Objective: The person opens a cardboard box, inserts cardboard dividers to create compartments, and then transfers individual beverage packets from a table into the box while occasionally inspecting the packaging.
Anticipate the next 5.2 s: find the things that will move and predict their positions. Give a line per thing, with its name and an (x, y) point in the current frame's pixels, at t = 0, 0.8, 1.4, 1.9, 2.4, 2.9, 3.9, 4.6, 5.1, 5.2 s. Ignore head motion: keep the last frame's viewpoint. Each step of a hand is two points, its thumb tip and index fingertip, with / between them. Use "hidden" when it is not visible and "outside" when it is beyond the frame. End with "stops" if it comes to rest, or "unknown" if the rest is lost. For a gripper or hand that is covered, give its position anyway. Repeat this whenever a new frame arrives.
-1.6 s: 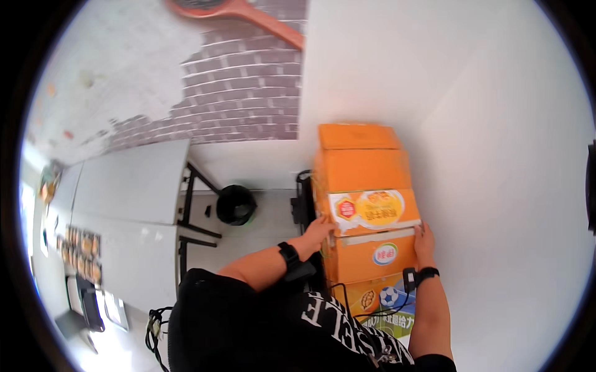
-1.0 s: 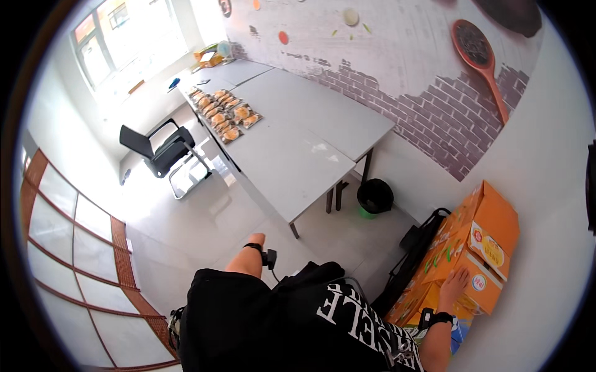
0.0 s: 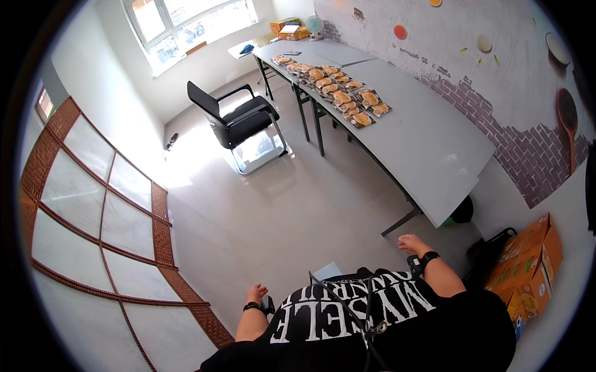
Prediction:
left hand: (257, 282)/(258, 283) (203, 266)/(207, 269) (185, 259)/(189, 263) (164, 193)/(168, 196) (148, 200)/(152, 204) (152, 165)/(155, 169) (195, 74)/(198, 75) (266, 38)/(269, 39) (299, 33)/(303, 29) (299, 34)/(304, 31)
right hand: (398, 239)/(398, 241) (311, 185)/(314, 187) (278, 176)/(283, 179) (188, 114)/(190, 118) (169, 66)/(167, 68) (170, 64)/(171, 66) (216, 45)/(216, 47) (241, 42)/(242, 43) (247, 37)/(249, 40) (249, 37)/(250, 40)

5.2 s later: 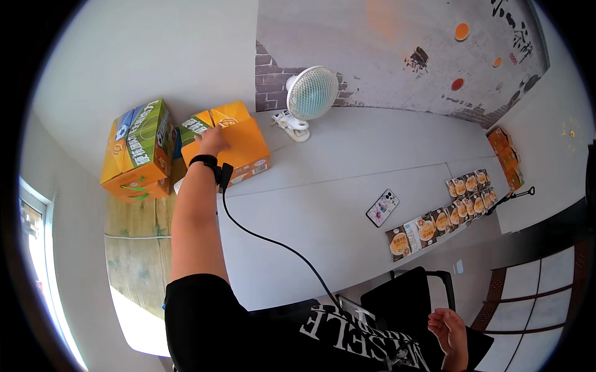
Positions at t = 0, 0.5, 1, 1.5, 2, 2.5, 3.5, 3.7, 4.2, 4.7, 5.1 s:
orange printed cardboard box: (228, 144) (227, 153) (309, 263) (313, 259) (314, 261) (306, 257) (305, 254) (304, 249) (312, 265) (303, 256) (312, 259)
brown cardboard divider: hidden hidden hidden hidden (356, 341) (356, 341) (356, 341) (327, 314) (363, 309) (378, 287) (381, 281)
left hand: (226, 147)/(220, 129) (239, 168)/(246, 168) (329, 320)/(333, 313) (293, 317)/(298, 300) (292, 311)/(289, 289) (269, 299)/(241, 278) (283, 284)/(271, 267) (286, 251)/(271, 240) (314, 262)/(317, 249) (298, 245)/(300, 248) (288, 215)/(293, 211)
right hand: (449, 311)/(439, 310) (443, 300)/(432, 300) (417, 298)/(405, 298) (321, 298)/(319, 289) (353, 297)/(350, 284) (361, 274)/(372, 262) (354, 292)/(360, 282) (354, 293)/(360, 283) (353, 295)/(361, 273) (360, 277)/(356, 270) (358, 283)/(354, 277)

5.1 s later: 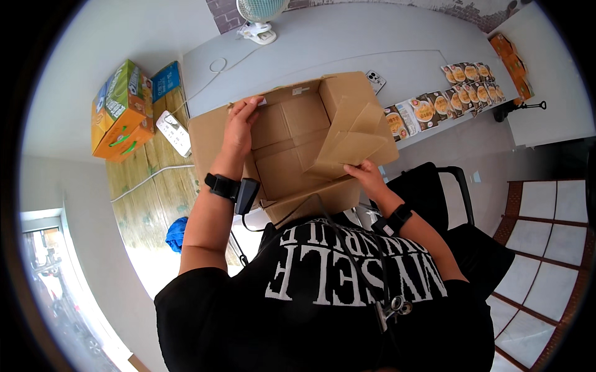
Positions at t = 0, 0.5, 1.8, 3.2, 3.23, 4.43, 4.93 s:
brown cardboard divider: (349, 139) (346, 136) (292, 142) (293, 142) (294, 142) (301, 137) (301, 137)
black office chair: (447, 219) (447, 219) (447, 219) (447, 219) (447, 219) (444, 238) (448, 248)
left hand: (249, 101)/(256, 98) (268, 93)/(259, 87) (289, 135)/(257, 118) (287, 143)/(293, 136) (287, 143)/(293, 136) (278, 148)/(290, 120) (341, 206)/(352, 185)
right hand: (346, 167)/(342, 160) (347, 168)/(344, 163) (317, 139)/(304, 131) (315, 136)/(309, 135) (315, 137)/(309, 135) (414, 257)/(417, 257) (393, 261)/(401, 254)

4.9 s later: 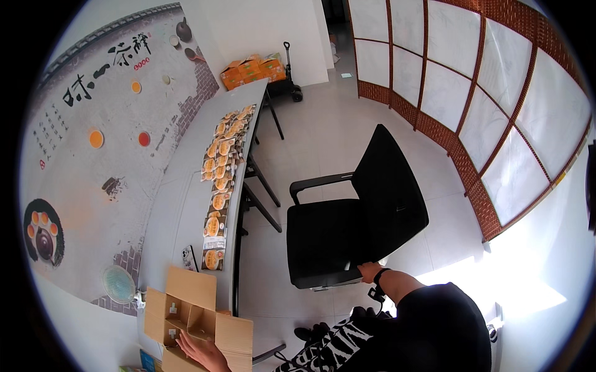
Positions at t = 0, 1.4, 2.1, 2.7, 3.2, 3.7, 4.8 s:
orange printed cardboard box: (194, 325) (194, 325) (195, 330) (192, 330) (201, 343) (200, 333) (195, 327)
black office chair: (354, 223) (371, 228) (358, 225) (358, 225) hidden hidden hidden
brown walnut milk packet: (213, 226) (213, 226) (213, 226) (213, 226) (213, 226) (220, 229) (174, 222)
left hand: (207, 340)/(183, 333) (247, 345)/(225, 331) (229, 330)/(211, 303) (228, 321)/(216, 303) (233, 323)/(230, 323) (230, 311)/(226, 312) (174, 237)/(179, 233)
right hand: (362, 280)/(360, 268) (382, 274)/(390, 269) (307, 264)/(311, 259) (206, 244)/(208, 243) (216, 213)/(218, 215) (216, 226)/(218, 225) (181, 212)/(184, 214)

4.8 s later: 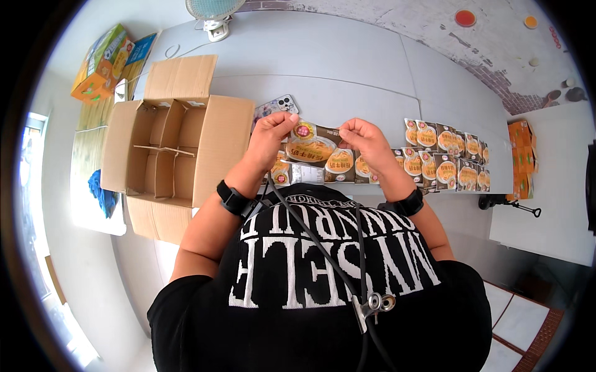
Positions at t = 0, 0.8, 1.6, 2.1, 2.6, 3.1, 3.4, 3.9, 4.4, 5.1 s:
brown walnut milk packet: (312, 145) (295, 126) (296, 138) (295, 139) (281, 124) (305, 126) (291, 139) (186, 150) (172, 173) (184, 177)
left hand: (293, 117)/(302, 124) (294, 133)/(295, 108) (294, 151)/(291, 117) (294, 152)/(293, 118) (287, 140)/(281, 106) (273, 130)/(279, 109) (283, 138)/(288, 127) (193, 148)/(187, 135) (175, 169)/(168, 158) (181, 175)/(183, 168)
right hand: (342, 130)/(340, 132) (326, 153)/(326, 146) (306, 136)/(310, 124) (306, 137)/(309, 125) (304, 133)/(308, 117) (308, 143)/(303, 121) (301, 160)/(292, 135) (319, 134)/(311, 126) (343, 132)/(333, 130) (347, 137)/(337, 136)

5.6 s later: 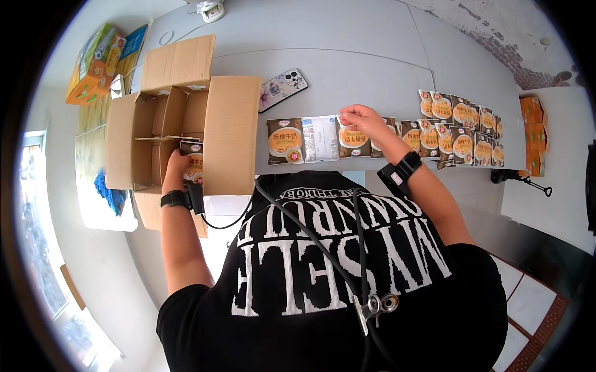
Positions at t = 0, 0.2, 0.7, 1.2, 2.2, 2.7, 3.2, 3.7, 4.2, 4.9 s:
brown walnut milk packet: (320, 139) (320, 139) (318, 139) (302, 123) (304, 140) (299, 139) (295, 134) (175, 106) (185, 111) (194, 109)
left hand: (189, 158)/(186, 152) (191, 159)/(186, 152) (188, 150)/(186, 139) (275, 121)/(295, 133) (303, 133)/(307, 112) (280, 104)/(297, 110) (291, 120)/(304, 118) (185, 104)/(184, 96) (186, 112)/(186, 108) (195, 111)/(195, 113)
right hand: (345, 114)/(341, 114) (331, 114)/(329, 111) (328, 116)/(330, 116) (332, 111)/(335, 110) (335, 102)/(326, 108) (329, 107)/(321, 114) (338, 95)/(328, 103) (375, 101)/(365, 98) (377, 106)/(367, 104) (385, 120)/(377, 119)

